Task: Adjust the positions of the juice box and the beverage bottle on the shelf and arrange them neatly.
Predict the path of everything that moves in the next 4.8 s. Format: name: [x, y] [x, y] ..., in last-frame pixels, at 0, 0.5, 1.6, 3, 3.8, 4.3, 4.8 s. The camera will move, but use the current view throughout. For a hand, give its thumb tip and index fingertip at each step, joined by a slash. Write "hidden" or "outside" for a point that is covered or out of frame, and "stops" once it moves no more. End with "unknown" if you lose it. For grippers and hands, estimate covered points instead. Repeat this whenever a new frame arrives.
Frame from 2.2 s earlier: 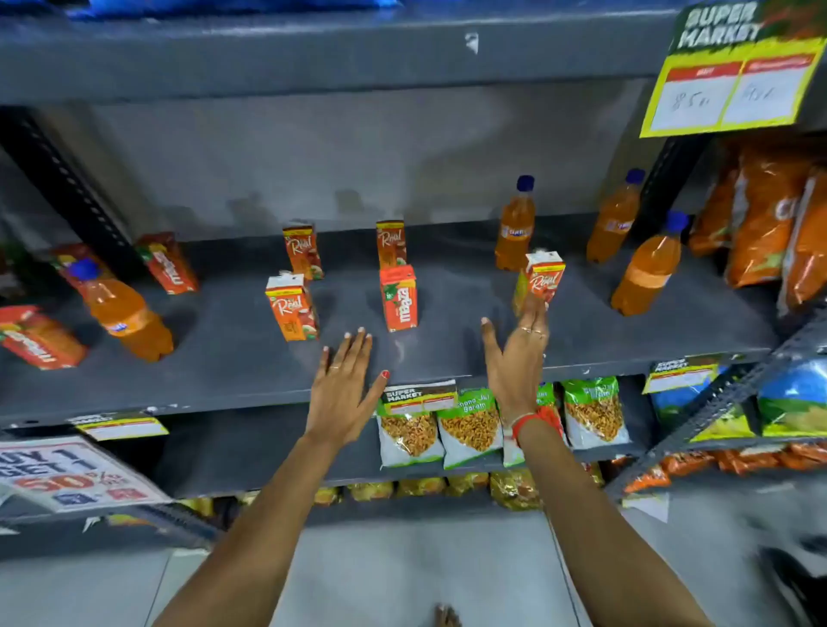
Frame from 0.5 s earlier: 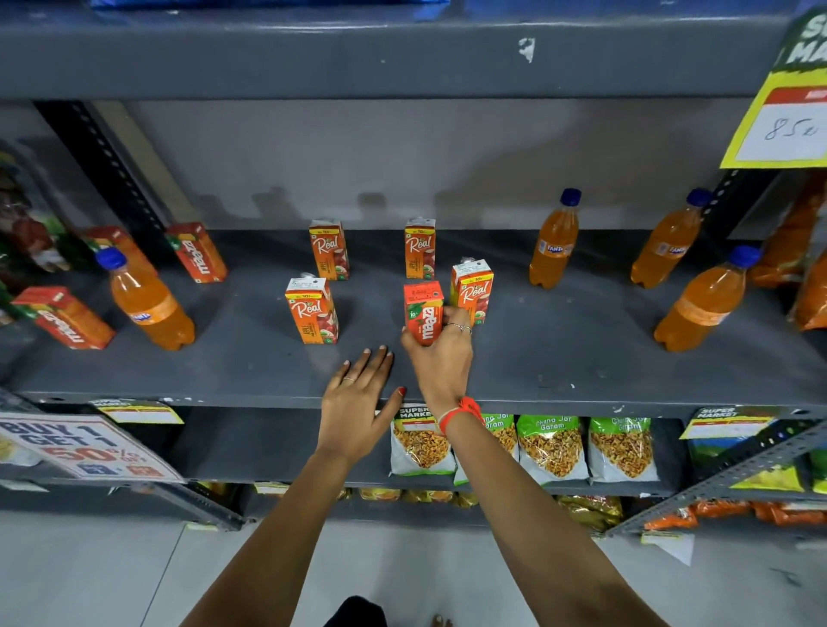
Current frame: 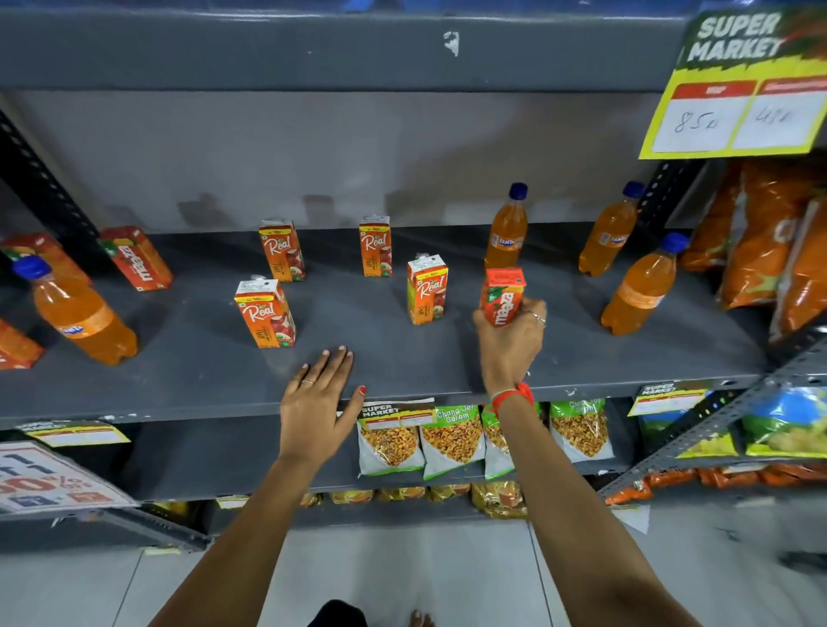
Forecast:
red Maaza juice carton: [501, 296] [525, 293] [187, 338] [173, 298] stops
orange Fanta bottle with blue cap: [80, 315] [80, 315] [80, 315] [165, 341] [521, 297] [543, 286] [543, 302]
left hand: [363, 381]/[347, 361] [365, 381]/[348, 362] [102, 399]/[106, 379] [61, 400]/[75, 377] [282, 390]/[274, 370] stops
right hand: [481, 311]/[508, 307] [496, 303]/[536, 297] [164, 365]/[205, 347] [110, 373]/[137, 331] [480, 312]/[522, 302] [498, 302]/[565, 289] [424, 318]/[438, 284]

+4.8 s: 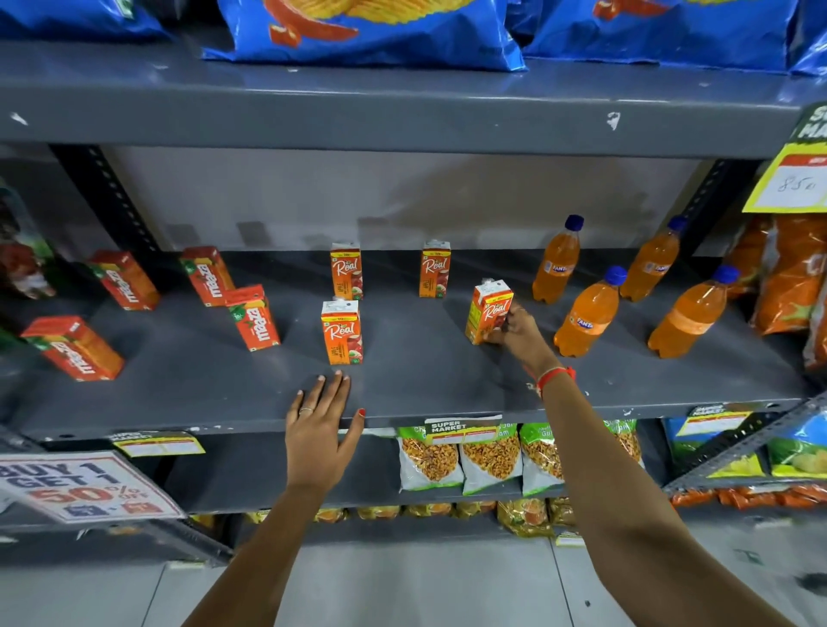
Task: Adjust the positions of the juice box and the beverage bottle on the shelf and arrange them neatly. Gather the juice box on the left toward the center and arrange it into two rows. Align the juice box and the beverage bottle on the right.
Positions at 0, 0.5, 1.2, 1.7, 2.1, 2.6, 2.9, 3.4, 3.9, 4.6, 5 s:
Real juice carton with white top: [490, 312] [444, 325] [442, 327] [442, 327] [442, 327] [442, 327] [442, 327] [442, 327] [442, 327] [429, 326] [442, 332]
red Maaza juice carton: [253, 318] [253, 318] [253, 318] [253, 318] [231, 325] [189, 338] [191, 339] [190, 339] [182, 344] stops
left hand: [363, 403]/[347, 386] [360, 404]/[347, 384] [275, 412]/[265, 387] [134, 423]/[137, 394] [133, 424]/[139, 394] [145, 346]/[175, 343] [148, 342]/[184, 341] [148, 341]/[188, 342] [144, 380]/[135, 359] [396, 326]/[411, 320] [412, 331]/[424, 330]
right hand: [483, 339]/[494, 306] [441, 346]/[449, 320] [399, 398]/[399, 375] [239, 342]/[272, 293] [219, 342]/[241, 316] [196, 339]/[205, 324] [201, 342]/[205, 328] [202, 344]/[206, 331] [319, 377]/[316, 361] [445, 321]/[436, 319] [464, 324]/[451, 320]

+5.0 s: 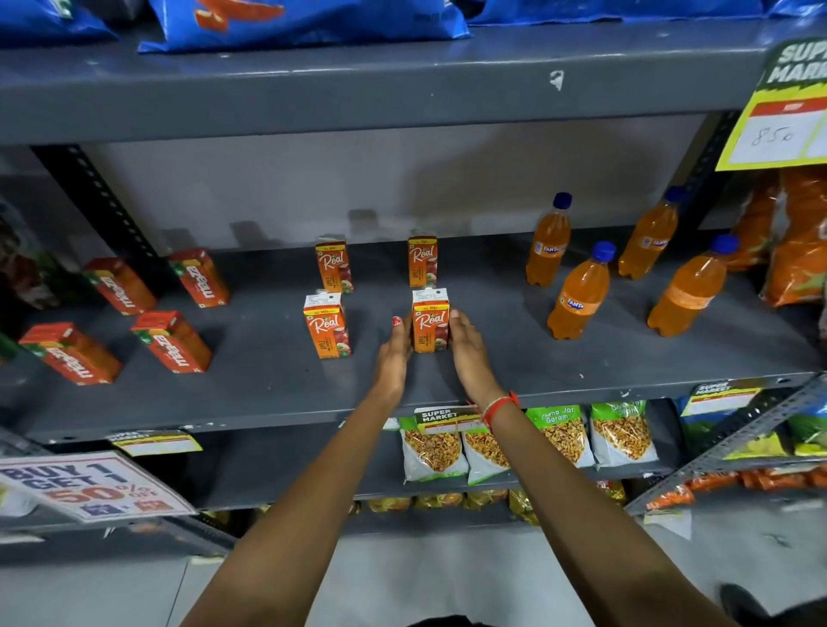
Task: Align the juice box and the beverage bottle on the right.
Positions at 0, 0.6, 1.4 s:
orange Fanta bottle with blue cap: [580, 295] [580, 295] [561, 296]
left hand: [399, 321]/[413, 319] [500, 327]/[508, 312] [547, 296]/[546, 292]
right hand: [451, 312]/[440, 308] [598, 323]/[598, 315] [595, 289]/[573, 288]

